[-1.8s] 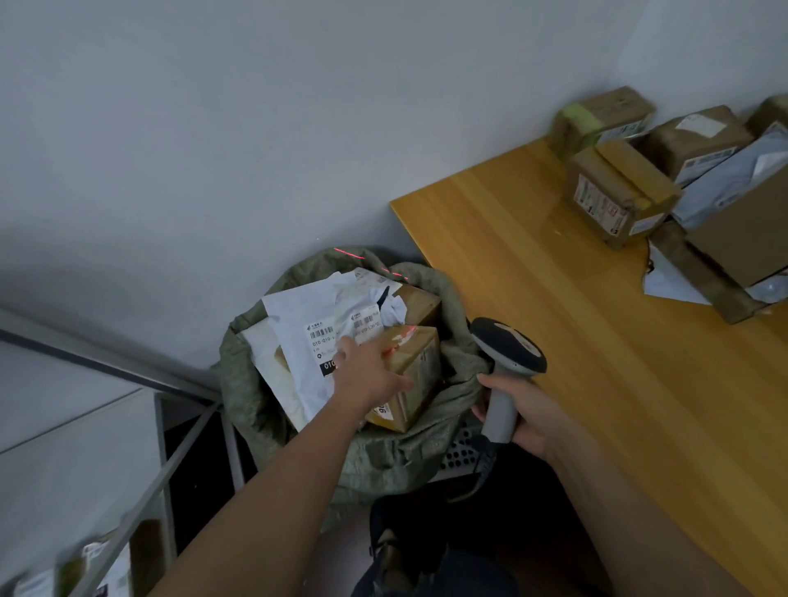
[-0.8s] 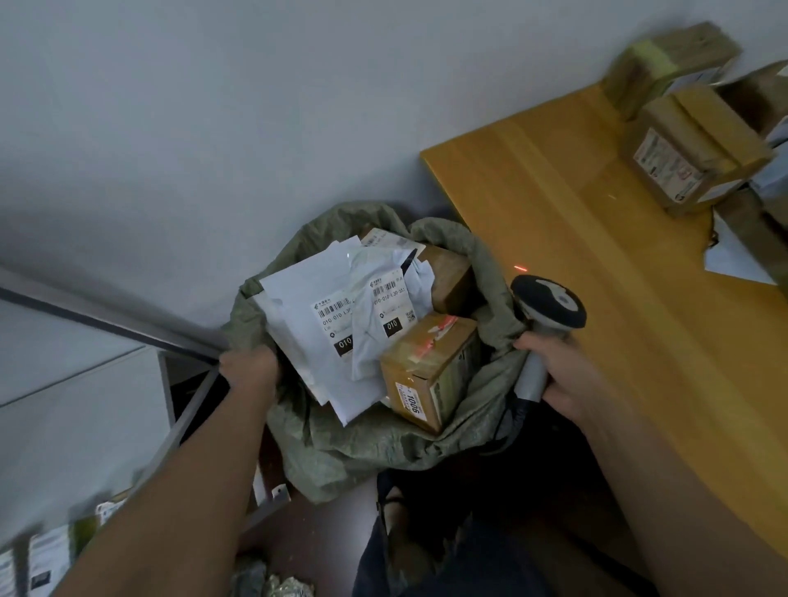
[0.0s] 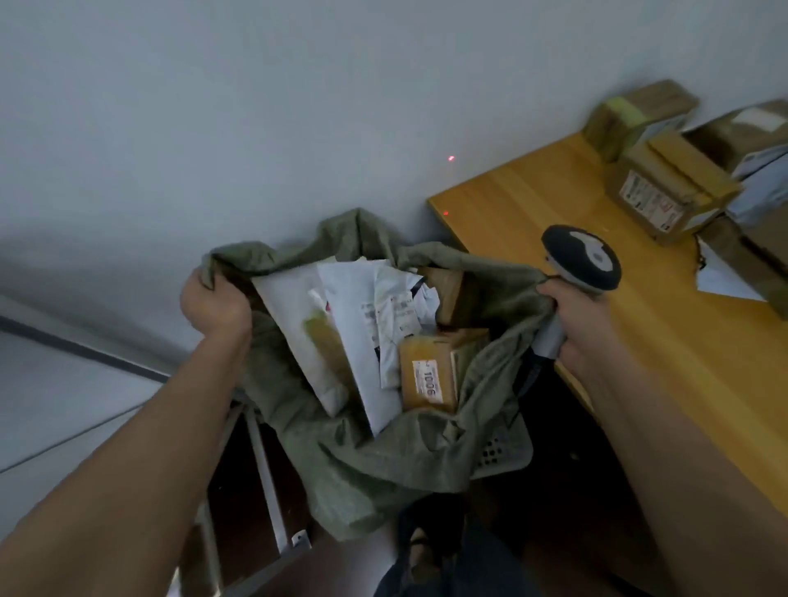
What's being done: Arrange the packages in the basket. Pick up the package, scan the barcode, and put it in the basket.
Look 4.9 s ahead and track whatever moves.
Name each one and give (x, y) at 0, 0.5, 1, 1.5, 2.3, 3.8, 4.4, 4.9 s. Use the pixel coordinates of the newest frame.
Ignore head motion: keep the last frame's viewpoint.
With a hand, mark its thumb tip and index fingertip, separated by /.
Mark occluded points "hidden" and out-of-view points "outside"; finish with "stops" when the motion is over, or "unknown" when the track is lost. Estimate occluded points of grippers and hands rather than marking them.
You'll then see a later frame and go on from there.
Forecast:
grey corded barcode scanner: (569, 283) (606, 202) (605, 213) (627, 277) (649, 310) outside outside outside
green woven sack: (376, 375) (363, 373) (374, 358) (384, 378) (340, 298) stops
left hand: (203, 272)/(217, 274) (176, 213)/(201, 218) (187, 130)/(207, 153) (271, 289)/(234, 275) (442, 321)/(447, 325) outside outside outside
right hand: (535, 286)/(539, 286) (556, 219)/(577, 219) (558, 223)/(580, 226) (597, 270)/(602, 276) (611, 292)/(609, 295) outside outside outside

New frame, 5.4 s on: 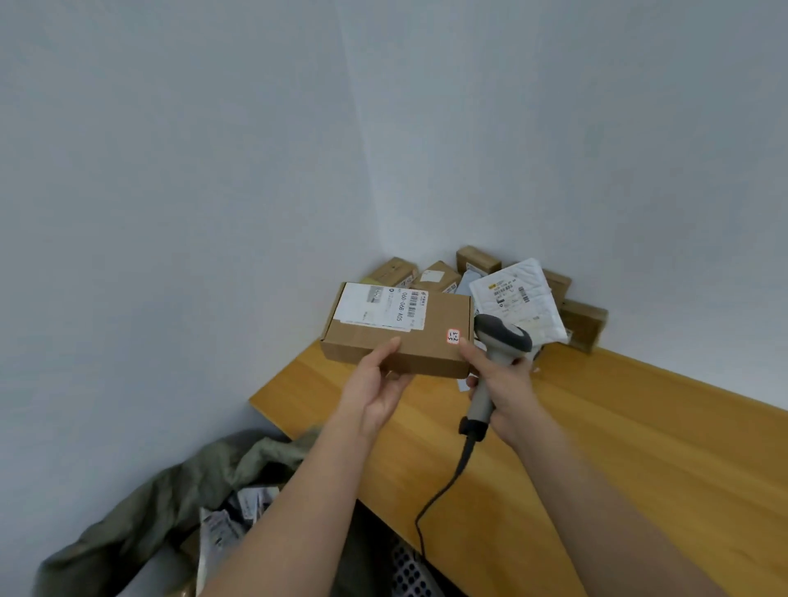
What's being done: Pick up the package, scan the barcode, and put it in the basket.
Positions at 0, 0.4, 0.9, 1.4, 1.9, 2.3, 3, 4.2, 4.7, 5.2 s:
grey corded barcode scanner: (495, 363) (528, 331) (493, 338) (437, 331) (444, 318) (433, 323) (370, 409) (508, 328) (504, 325) (445, 328)
flat brown box with white label: (398, 327) (423, 331) (382, 371) (345, 373) (325, 378) (286, 388) (155, 573) hidden hidden (165, 517)
brown box with yellow tape: (404, 328) (404, 328) (404, 328) (404, 328) (404, 328) (404, 328) (404, 328) (412, 320) (416, 337) (366, 322)
left hand: (406, 348)/(397, 339) (362, 334)/(367, 339) (352, 394)/(356, 388) (348, 410)/(338, 394) (338, 409)/(321, 398) (307, 418)/(288, 412) (200, 525)/(183, 571) (413, 338)/(434, 305) (411, 320)/(394, 321) (325, 317)/(331, 326)
right hand: (457, 340)/(492, 344) (485, 328)/(506, 319) (464, 319)/(469, 328) (405, 310)/(412, 328) (411, 291)/(413, 314) (400, 298)/(403, 316) (342, 395)/(347, 403) (494, 313)/(492, 322) (488, 309)/(488, 318) (413, 306)/(425, 316)

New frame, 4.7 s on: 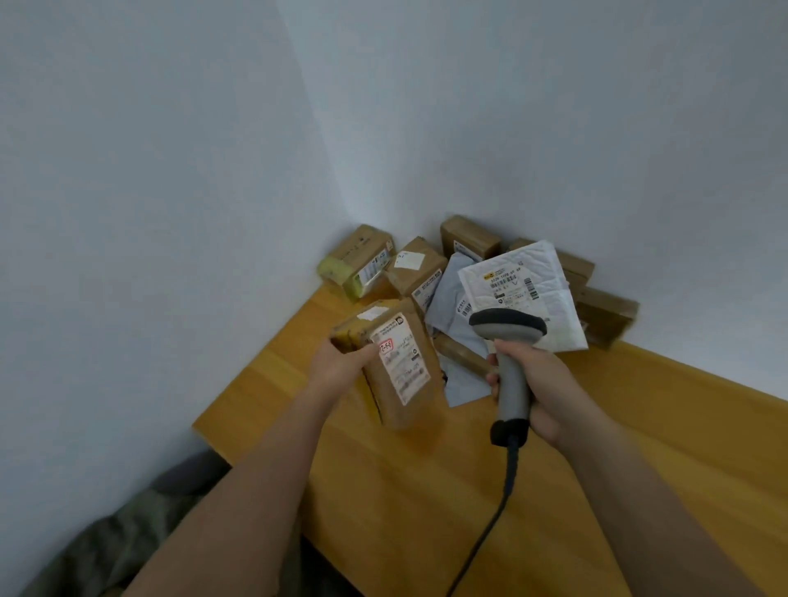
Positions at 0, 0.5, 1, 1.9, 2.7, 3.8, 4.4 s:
grey corded barcode scanner: (511, 364) (424, 408) (386, 416) (264, 455) (210, 523) (163, 578) (500, 398)
brown box with yellow tape: (389, 361) (296, 398) (275, 489) (150, 462) (159, 466) outside outside
left hand: (380, 343)/(359, 338) (239, 384)/(256, 386) (228, 504)/(236, 430) (188, 470)/(203, 479) (194, 462)/(205, 472) outside (321, 418)/(301, 408)
right hand: (489, 342)/(487, 349) (370, 382)/(393, 377) (318, 438)/(340, 397) (199, 439)/(232, 441) (32, 569)/(169, 462) (90, 570)/(128, 573) (474, 365)/(469, 373)

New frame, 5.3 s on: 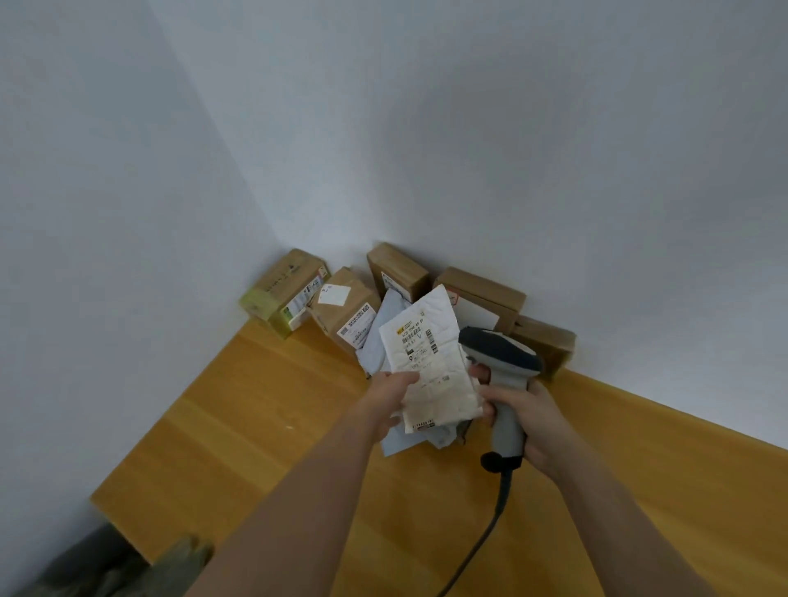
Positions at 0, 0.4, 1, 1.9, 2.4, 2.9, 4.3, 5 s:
grey corded barcode scanner: (506, 388) (509, 408) (404, 471) outside outside outside outside (425, 508)
white padded envelope: (430, 359) (384, 400) (134, 548) (85, 543) (120, 511) (122, 507) outside outside
left hand: (419, 373)/(403, 375) (384, 404)/(388, 399) (203, 514)/(209, 475) (116, 559)/(121, 509) (112, 563)/(118, 511) (86, 581)/(93, 533) outside (217, 545)/(216, 518)
right hand: (475, 391)/(470, 375) (470, 413)/(455, 390) (363, 449)/(383, 442) outside outside unknown

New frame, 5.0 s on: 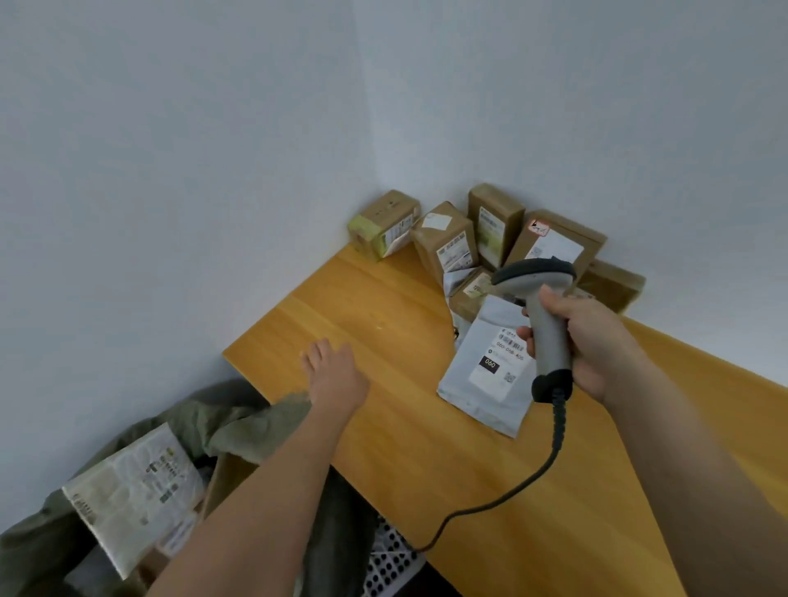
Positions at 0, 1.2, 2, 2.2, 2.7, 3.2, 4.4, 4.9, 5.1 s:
grey corded barcode scanner: (544, 318) (591, 341) (417, 309) (407, 309) (326, 343) (208, 419) (525, 281) (580, 312) (572, 317)
grey plastic mailer with 060 label: (492, 366) (504, 355) (308, 331) (287, 333) (191, 373) (174, 542) (196, 476) stops
taped brown box with 010 label: (474, 293) (474, 293) (474, 293) (474, 293) (474, 293) (474, 293) (474, 293) (502, 299) (491, 310)
left hand: (349, 372)/(344, 358) (475, 373)/(477, 372) (290, 348)/(290, 348) (268, 349)/(269, 353) (158, 400)/(153, 395) (86, 536)/(97, 537) (396, 337)/(395, 329) (486, 337)/(508, 311) (478, 343)/(492, 325)
right hand: (533, 286)/(527, 301) (582, 315)/(572, 324) (392, 278)/(384, 308) (371, 266)/(368, 298) (276, 307)/(291, 321) (158, 397)/(183, 414) (509, 256)/(506, 267) (565, 295)/(562, 299) (556, 303)/(554, 307)

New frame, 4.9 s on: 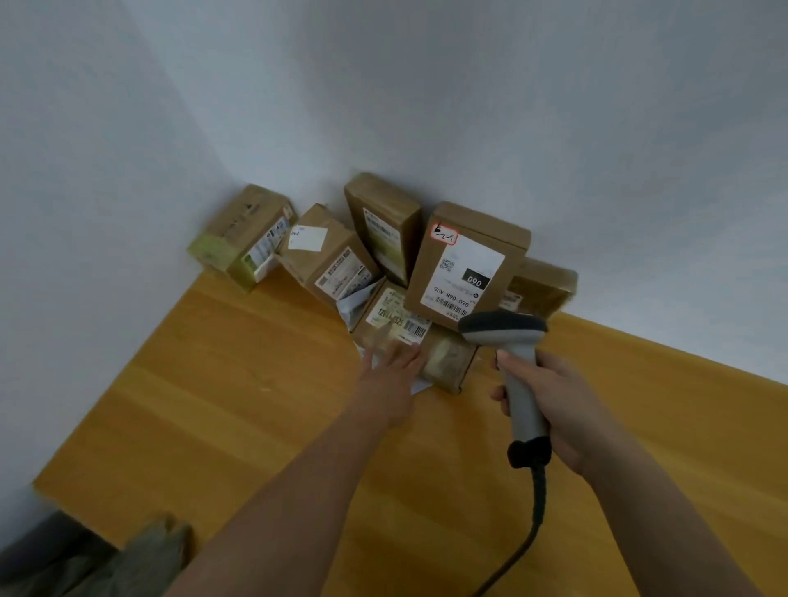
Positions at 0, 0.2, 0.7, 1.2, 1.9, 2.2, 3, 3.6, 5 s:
grey corded barcode scanner: (516, 374) (506, 375) (499, 390) (504, 394) (333, 563) outside outside hidden outside
taped brown box with 010 label: (414, 336) (401, 357) (387, 380) (346, 409) (169, 510) outside outside outside outside
left hand: (403, 387)/(425, 343) (394, 399)/(408, 366) (394, 415)/(444, 367) (391, 411)/(328, 322) outside/(132, 428) outside/(48, 502) outside outside outside
right hand: (492, 352)/(489, 352) (482, 358)/(481, 359) (473, 375)/(473, 370) (474, 384)/(479, 374) (249, 563)/(300, 497) outside/(317, 550) outside unknown

